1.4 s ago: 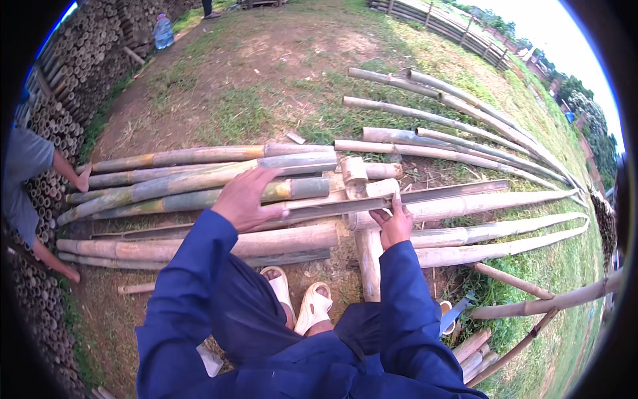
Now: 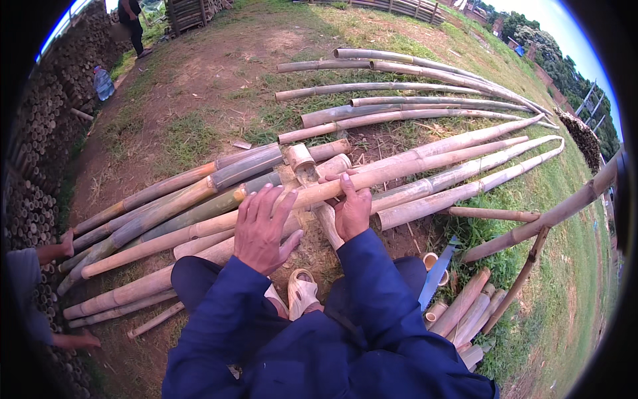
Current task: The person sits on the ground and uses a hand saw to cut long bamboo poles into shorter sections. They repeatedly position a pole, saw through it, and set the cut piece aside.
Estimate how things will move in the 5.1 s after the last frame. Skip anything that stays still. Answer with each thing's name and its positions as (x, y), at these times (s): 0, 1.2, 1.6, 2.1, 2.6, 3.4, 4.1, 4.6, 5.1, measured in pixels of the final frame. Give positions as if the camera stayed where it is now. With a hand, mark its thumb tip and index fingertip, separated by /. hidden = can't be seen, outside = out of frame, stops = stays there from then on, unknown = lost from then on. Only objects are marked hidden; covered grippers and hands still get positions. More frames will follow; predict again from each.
thin split bamboo strip: (334, 188) (414, 224) (421, 220) (425, 208) (418, 219) (412, 216) (407, 224) stops
long thick pale bamboo pole: (434, 150) (434, 150) (419, 153) (425, 151) (396, 148) (335, 205) (296, 214) (298, 202) (317, 222)
left hand: (295, 233)/(294, 192) (373, 271)/(358, 264) (346, 201)/(342, 183) (357, 197)/(349, 174) (276, 217)/(276, 190) (260, 233)/(253, 204) (290, 234)/(282, 211) (156, 251)/(154, 239) (285, 254)/(280, 226)
right hand: (344, 174)/(345, 169) (393, 225)/(402, 223) (400, 227)/(405, 224) (394, 223)/(412, 222) (400, 223)/(414, 219) (397, 221)/(411, 217) (402, 220)/(416, 216) (403, 220)/(416, 216) (397, 224)/(406, 219)

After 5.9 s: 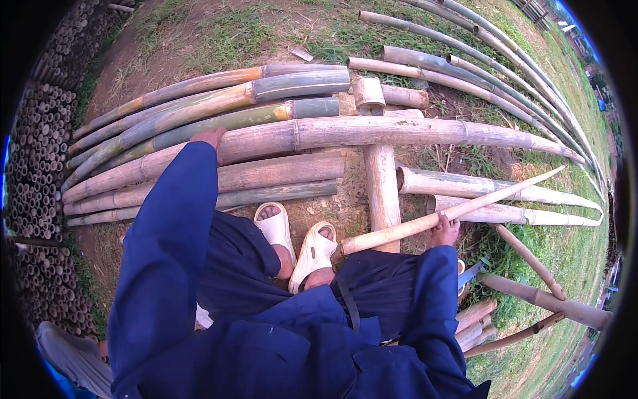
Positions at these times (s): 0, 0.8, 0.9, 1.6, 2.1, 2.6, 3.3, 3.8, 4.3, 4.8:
thin split bamboo strip: (457, 211) (349, 147) (314, 143) (253, 159) (227, 167) (203, 180) (186, 169) (183, 160) (240, 137) (276, 119)
long thick pale bamboo pole: (349, 131) (381, 116) stops
left hand: (218, 161)/(224, 133) (288, 166)/(288, 142) (263, 158)/(263, 136) (164, 183)/(150, 141) (190, 172)/(188, 156) (140, 181)/(135, 166) (141, 174)/(142, 162) (148, 172)/(146, 158) (195, 155)/(188, 135) (281, 141)/(283, 107)
right hand: (442, 213)/(453, 212) (363, 186)/(377, 158) (365, 191)/(385, 158) (376, 169)/(383, 159) (357, 200)/(359, 141) (442, 212)/(447, 194) (306, 175)/(320, 155) (272, 157)/(287, 139) (287, 139)/(286, 124) (283, 129)/(283, 122)

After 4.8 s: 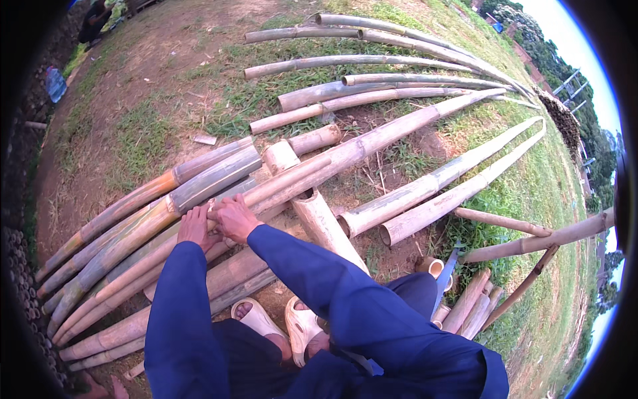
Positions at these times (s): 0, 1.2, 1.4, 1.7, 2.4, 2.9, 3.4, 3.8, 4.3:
thin split bamboo strip: (206, 221) (283, 179) (191, 236) (179, 254) (199, 230) (192, 230) (173, 248) (174, 237) (180, 239)
hand saw with orange handle: (443, 279) (443, 279) (454, 289) (451, 284) (449, 302) (509, 323) (539, 299) (541, 289) (523, 274)
left hand: (220, 240)/(208, 206) (275, 202)/(261, 168) (282, 199)/(265, 171) (280, 202)/(265, 177) (263, 211)/(251, 187) (261, 208)/(248, 181) (250, 217)/(236, 191) (234, 223)/(220, 198) (244, 207)/(232, 196)
right hand: (217, 229)/(214, 222) (392, 328)/(396, 324) (392, 334)/(396, 330) (394, 336)/(399, 329) (392, 334)/(400, 323) (435, 343)/(439, 343) (443, 338)/(447, 335) (437, 323)/(443, 314) (431, 316)/(436, 309)

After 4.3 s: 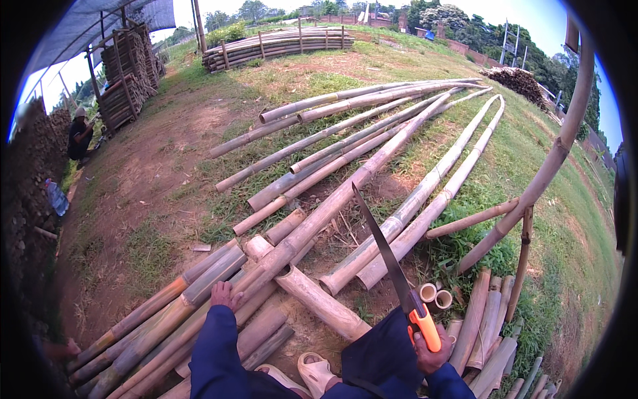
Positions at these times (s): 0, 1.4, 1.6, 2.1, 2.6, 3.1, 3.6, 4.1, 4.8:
hand saw with orange handle: (396, 271) (404, 256) (398, 260) (402, 261) (398, 260) (409, 260) (401, 263) (379, 267) (286, 285)
left hand: (243, 295)/(231, 288) (257, 301)/(237, 284) stops
right hand: (416, 335)/(420, 327) (424, 313)/(432, 296) (419, 317)/(426, 303) (426, 318)/(433, 300) (426, 318)/(432, 303) (433, 322)/(439, 320) (428, 322)/(433, 319) (407, 324)/(413, 314) (321, 322)/(323, 316)

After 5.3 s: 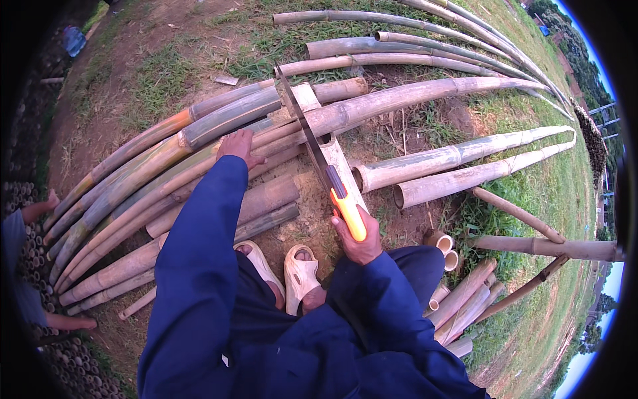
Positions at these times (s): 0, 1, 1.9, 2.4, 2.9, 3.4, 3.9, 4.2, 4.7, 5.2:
thin split bamboo strip: (201, 170) (202, 170) (191, 160) (206, 144) stops
long thick pale bamboo pole: (324, 120) (324, 120) (318, 122) (319, 124) (320, 123) (320, 122) (321, 124) (318, 127) (322, 126) (326, 150)
hand saw with orange handle: (319, 157) (310, 131) (308, 127) (311, 136) (310, 135) (312, 132) (314, 138) (332, 189) (310, 132) (323, 171)
left hand: (264, 161)/(249, 137) (264, 161)/(252, 135) (249, 134)/(241, 121) (268, 161)/(258, 133) (269, 161)/(258, 132) (268, 160)/(258, 132) (270, 161)/(258, 134) (269, 165)/(259, 135) (265, 163)/(257, 134) (269, 194)/(260, 163)
right hand: (333, 218)/(339, 210) (328, 190)/(329, 185) (323, 185)/(330, 180) (325, 189)/(331, 189) (323, 190)/(327, 183) (326, 188)/(330, 184) (327, 191)/(331, 188) (353, 260)/(356, 247) (330, 189)/(333, 180) (337, 230)/(344, 226)

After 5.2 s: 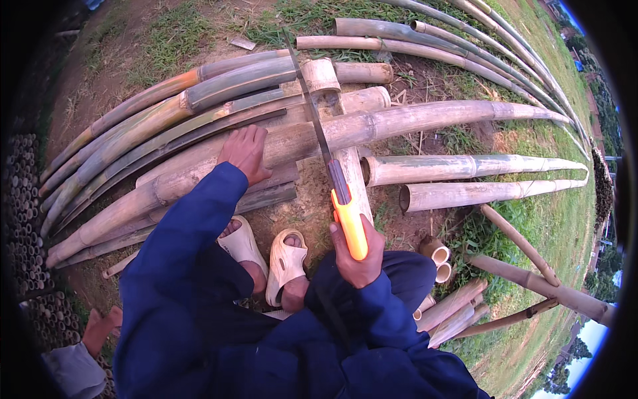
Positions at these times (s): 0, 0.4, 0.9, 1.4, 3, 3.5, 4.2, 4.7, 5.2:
long thick pale bamboo pole: (336, 133) (335, 131) (337, 134) (337, 131) (337, 125) (339, 123) (336, 125) (336, 118) (337, 117)
hand saw with orange handle: (327, 158) (339, 201) (335, 206) (336, 209) (337, 195) (340, 205) (332, 174) (335, 174) (340, 187)
left hand: (266, 171)/(262, 137) (266, 168)/(261, 134) (264, 167)/(265, 129) (265, 164)/(266, 126) (262, 161)/(267, 122) (278, 151)/(272, 119) (280, 155)/(276, 121) (276, 152)/(275, 117) (276, 148)/(273, 117)
right hand: (332, 225)/(340, 222) (353, 289)/(359, 285) (341, 293)/(347, 283) (345, 301)/(350, 292) (345, 274)/(350, 268) (347, 298)/(355, 288) (341, 250)/(348, 243) (346, 257)/(351, 246) (355, 282)/(360, 272)

